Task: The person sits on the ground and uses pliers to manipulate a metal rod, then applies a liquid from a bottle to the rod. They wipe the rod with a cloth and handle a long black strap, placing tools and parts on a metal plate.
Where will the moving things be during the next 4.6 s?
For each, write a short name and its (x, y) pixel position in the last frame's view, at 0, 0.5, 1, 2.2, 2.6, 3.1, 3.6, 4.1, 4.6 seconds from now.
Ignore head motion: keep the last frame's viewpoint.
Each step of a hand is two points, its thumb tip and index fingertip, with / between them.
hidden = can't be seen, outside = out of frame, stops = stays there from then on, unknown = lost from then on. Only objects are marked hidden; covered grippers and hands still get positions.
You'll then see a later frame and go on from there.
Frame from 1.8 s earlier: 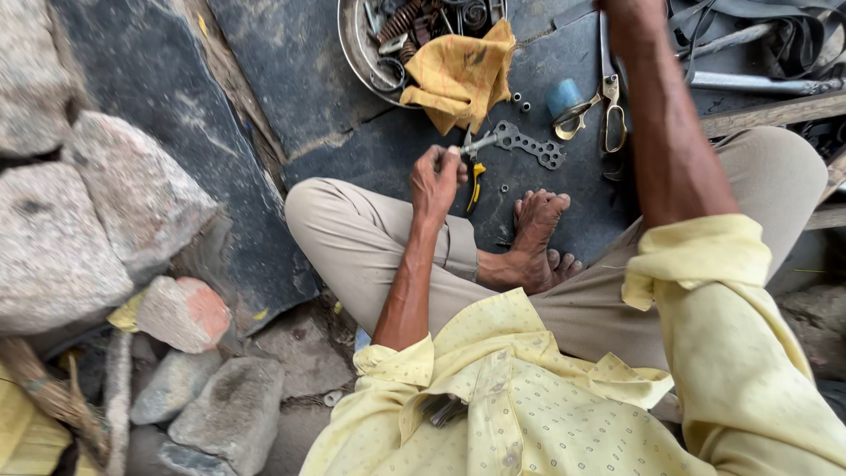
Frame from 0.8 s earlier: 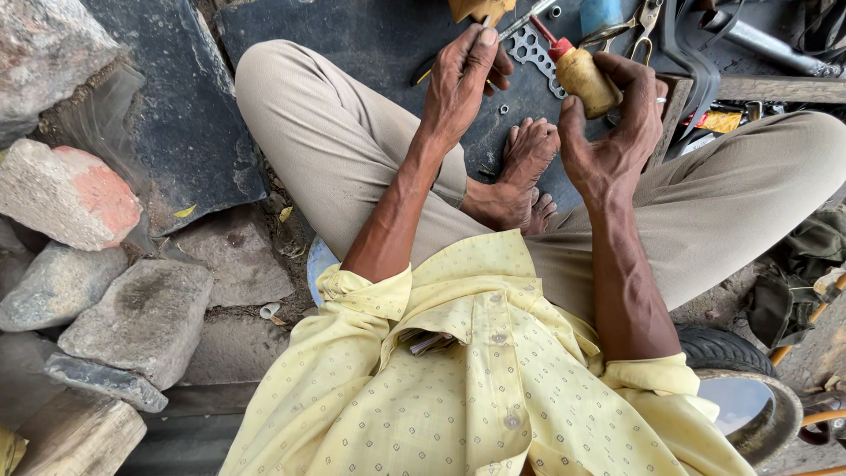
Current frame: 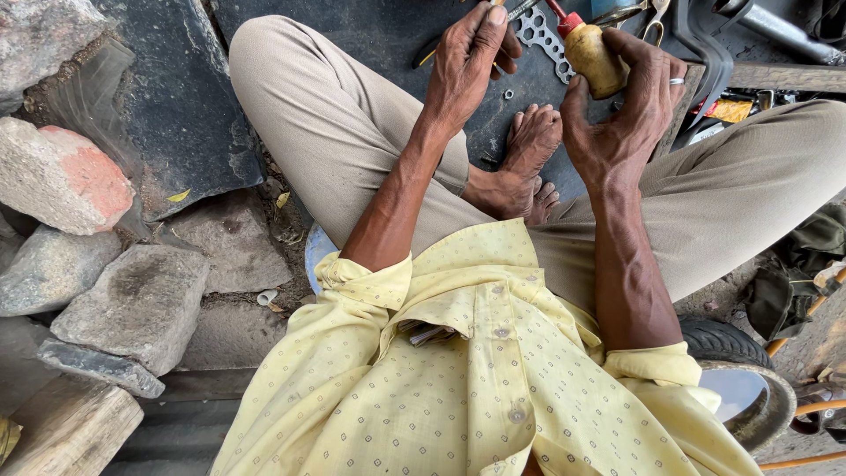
yellowish squeeze bottle with red nozzle: (591, 56) (592, 59) (717, 26) (565, 50) (562, 54) (653, 16) (708, 12) (684, 18) (684, 16)
thin metal rod: (524, 7) (521, 6) (516, 6) outside outside outside outside outside outside
left hand: (497, 18)/(513, 47) (494, 19)/(514, 41) (494, 17)/(511, 36) (494, 5)/(507, 8) (496, 6)/(505, 12) outside/(490, 9) (500, 3)/(507, 35) (497, 6)/(505, 40) (498, 7)/(506, 42)
right hand: (587, 89)/(610, 46) (585, 90)/(611, 48) (692, 42)/(739, 13) (556, 77)/(582, 36) (551, 79)/(578, 37) (635, 42)/(677, 14) (685, 38)/(741, 5) (666, 50)/(720, 11) (665, 41)/(722, 12)

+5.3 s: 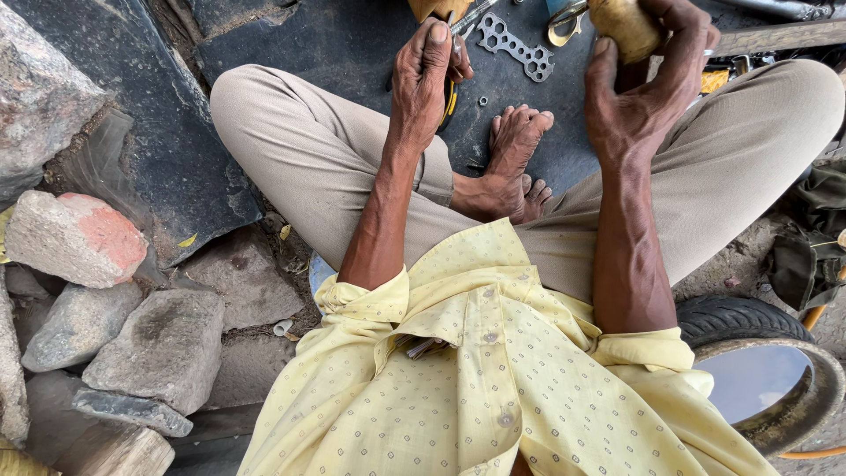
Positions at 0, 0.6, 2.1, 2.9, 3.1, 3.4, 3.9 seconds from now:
yellowish squeeze bottle with red nozzle: (624, 20) (641, 15) (647, 17) (633, 23) (651, 25) stops
right hand: (606, 49)/(646, 14) (625, 50)/(669, 11) (629, 38)/(676, 10) (621, 43)/(670, 12) (622, 37)/(669, 10) (621, 40)/(670, 10) (627, 46)/(681, 8)

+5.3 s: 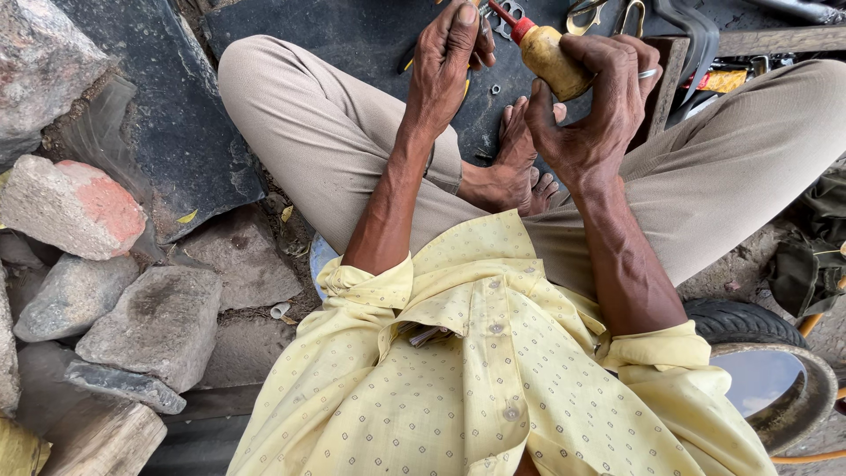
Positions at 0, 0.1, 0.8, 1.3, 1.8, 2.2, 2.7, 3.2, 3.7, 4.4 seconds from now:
yellowish squeeze bottle with red nozzle: (551, 58) (551, 58) (567, 51) (564, 50) (555, 53) (558, 47) (562, 51) (570, 48) (559, 54) (565, 46)
thin metal rod: (480, 4) (478, 4) (489, 7) (489, 8) (492, 5) outside outside outside outside outside
left hand: (468, 18)/(495, 31) (467, 18)/(494, 32) (470, 18)/(495, 36) (471, 17)/(493, 37) (474, 18)/(495, 33) (475, 17)/(494, 37) (470, 19)/(489, 41) (485, 20)/(497, 27) stops
right hand: (548, 87)/(571, 46) (549, 87)/(572, 51) (560, 85)/(585, 43) (557, 79)/(581, 40) (556, 82)/(578, 43) (562, 83)/(582, 42) (562, 87)/(584, 43) (570, 87)/(588, 38) (564, 87)/(583, 46) (565, 87)/(581, 43)

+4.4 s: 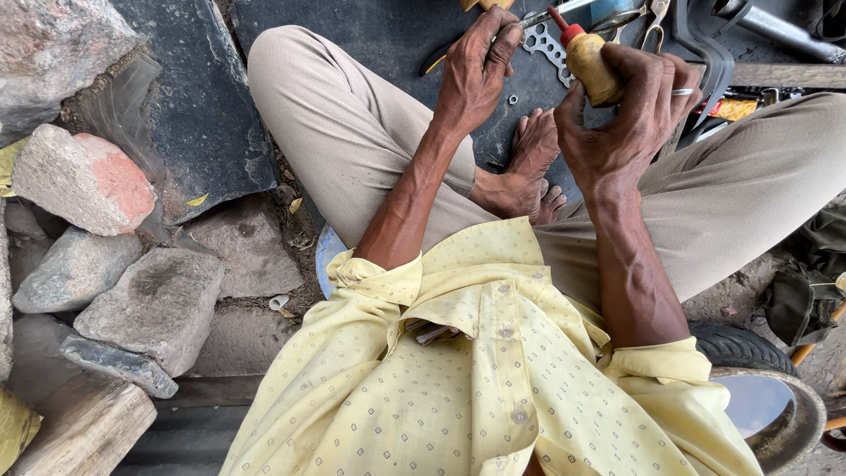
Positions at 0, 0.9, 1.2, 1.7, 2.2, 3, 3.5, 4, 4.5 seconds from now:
yellowish squeeze bottle with red nozzle: (591, 65) (595, 70) (597, 67) (588, 70) (587, 72) (717, 7) (751, 1) outside outside
thin metal rod: (562, 9) (547, 15) (545, 20) (537, 27) (531, 28) outside (626, 19) (641, 40) (610, 52)
left hand: (518, 35)/(520, 36) (520, 36)/(524, 26) (521, 38)/(525, 30) (520, 43)/(526, 23) (518, 43)/(521, 27) (515, 14)/(531, 23) (557, 64)/(550, 66) (513, 26)/(501, 12) (553, 8)/outside
right hand: (586, 104)/(608, 63) (592, 109)/(613, 67) (594, 106)/(613, 65) (591, 107)/(609, 67) (590, 102)/(612, 63) (742, 39)/outside (758, 35)/outside (722, 28)/outside (656, 32)/outside

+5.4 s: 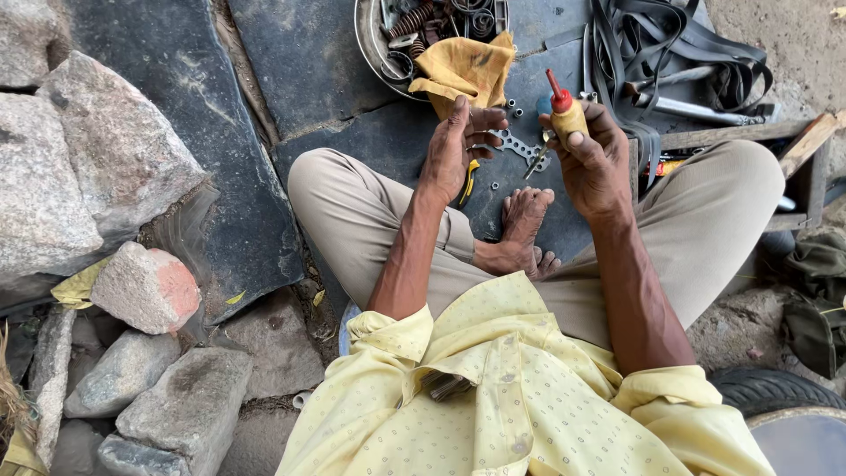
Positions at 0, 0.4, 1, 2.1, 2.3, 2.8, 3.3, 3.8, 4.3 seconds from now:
yellowish squeeze bottle with red nozzle: (568, 120) (563, 121) (563, 123) (559, 119) (559, 116) (559, 116) (562, 127) (563, 123) (552, 152)
thin metal rod: (541, 153) (539, 157) (540, 157) (536, 157) (535, 156) (536, 156) (532, 164) (487, 136) (481, 142)
yellow-orange cloth: (465, 71) (465, 71) (465, 71) (483, 91) (477, 84) (478, 82) (474, 144) stops
left hand: (457, 102)/(496, 117) (484, 115)/(490, 129) (492, 124)/(485, 128) (467, 81)/(463, 102) (470, 84)/(464, 96) (477, 88)/(464, 90) (517, 152)/(511, 129) (476, 121)/(483, 121) (442, 127)/(446, 127)
right hand: (575, 134)/(572, 108) (571, 136)/(567, 109) (569, 138)/(566, 111) (567, 133)/(563, 107) (567, 134)/(562, 107) (565, 135)/(562, 108) (570, 142)/(561, 117) (564, 138)/(562, 119) (554, 169)/(564, 144)

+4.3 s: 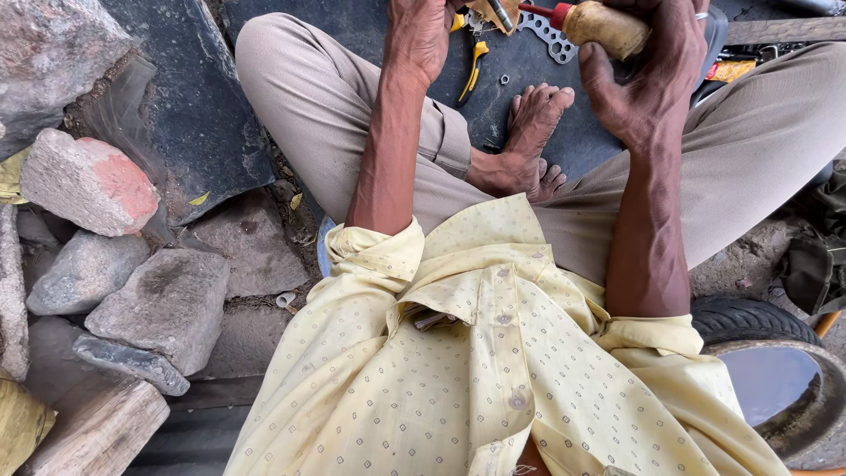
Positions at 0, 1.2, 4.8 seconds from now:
yellowish squeeze bottle with red nozzle: (600, 28) (575, 35) (575, 40)
right hand: (597, 56)/(621, 16) (583, 67)/(589, 23) (576, 69)/(589, 30)

